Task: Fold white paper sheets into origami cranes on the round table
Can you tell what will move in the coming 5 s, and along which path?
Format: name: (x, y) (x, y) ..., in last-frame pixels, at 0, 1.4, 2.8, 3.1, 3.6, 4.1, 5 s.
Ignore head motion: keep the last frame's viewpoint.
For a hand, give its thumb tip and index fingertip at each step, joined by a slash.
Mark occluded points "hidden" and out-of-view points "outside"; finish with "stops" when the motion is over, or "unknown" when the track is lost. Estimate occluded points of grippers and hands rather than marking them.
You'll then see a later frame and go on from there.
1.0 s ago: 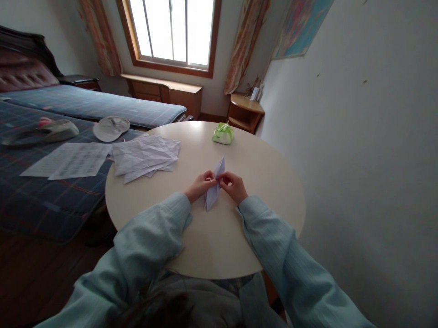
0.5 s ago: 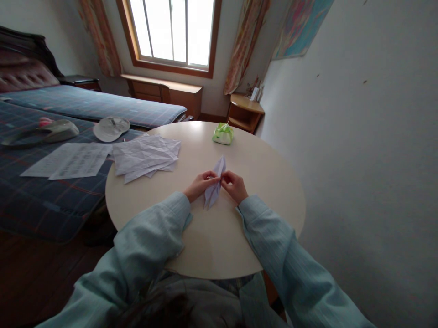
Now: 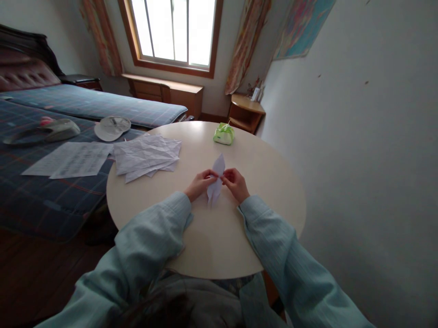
white origami paper crane: (216, 179) (219, 176) (222, 165) (222, 166) (221, 171) (225, 175) (224, 175)
left hand: (219, 179)/(217, 177) (217, 174)/(219, 175) (215, 175)/(220, 177) (220, 178)/(215, 164) (217, 179)/(219, 179) stops
right hand: (220, 177)/(224, 175) (220, 178)/(220, 173) (225, 173)/(229, 169) (224, 173)/(232, 170) (228, 172)/(230, 170) (232, 173)/(225, 168) (227, 174)/(225, 175)

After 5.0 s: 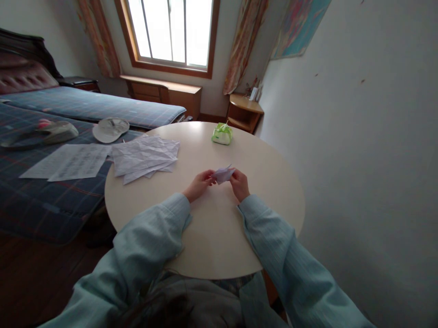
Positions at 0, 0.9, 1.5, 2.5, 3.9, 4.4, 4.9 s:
white origami paper crane: (223, 175) (217, 174) (218, 167) (213, 170) (217, 173) (217, 175) (217, 171)
left hand: (218, 179)/(219, 179) (207, 174)/(212, 172) (214, 175)/(208, 173) (220, 182)/(218, 180) (213, 176)/(210, 166) (216, 176)/(214, 179) (217, 176)/(214, 169)
right hand: (226, 174)/(223, 175) (222, 173)/(223, 179) (218, 177)/(222, 176) (217, 179)/(219, 179) (219, 178)/(219, 178) (217, 177)/(220, 181) (220, 175)/(223, 169)

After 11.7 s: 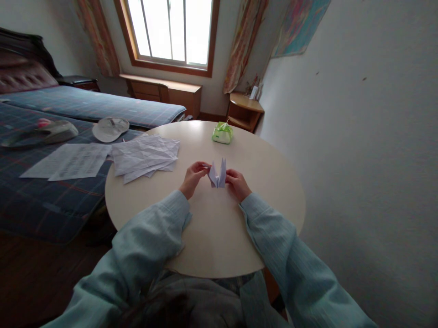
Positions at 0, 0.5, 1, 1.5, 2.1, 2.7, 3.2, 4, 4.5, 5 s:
left hand: (210, 170)/(209, 167) (213, 168)/(210, 168) (211, 168)/(207, 164) (216, 174)/(214, 172) (210, 175)/(209, 175) (209, 175)/(208, 175) (211, 174)/(210, 171) (210, 169)/(211, 170) (213, 170)/(213, 173) (216, 172)/(214, 174)
right hand: (222, 175)/(222, 175) (224, 172)/(224, 172) (223, 173)/(224, 174) (224, 173)/(224, 173) (223, 177)/(224, 176) (226, 179)/(227, 177) (223, 176)/(225, 175) (229, 172)/(226, 167) (226, 174)/(222, 165) (222, 173)/(221, 170)

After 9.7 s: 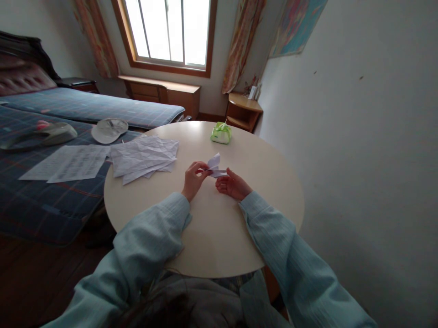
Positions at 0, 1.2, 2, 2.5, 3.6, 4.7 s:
right hand: (224, 167)/(218, 181) (222, 175)/(221, 171) (220, 174)/(224, 173) (221, 176)/(225, 176) (223, 173)/(225, 178) (224, 173)/(225, 177)

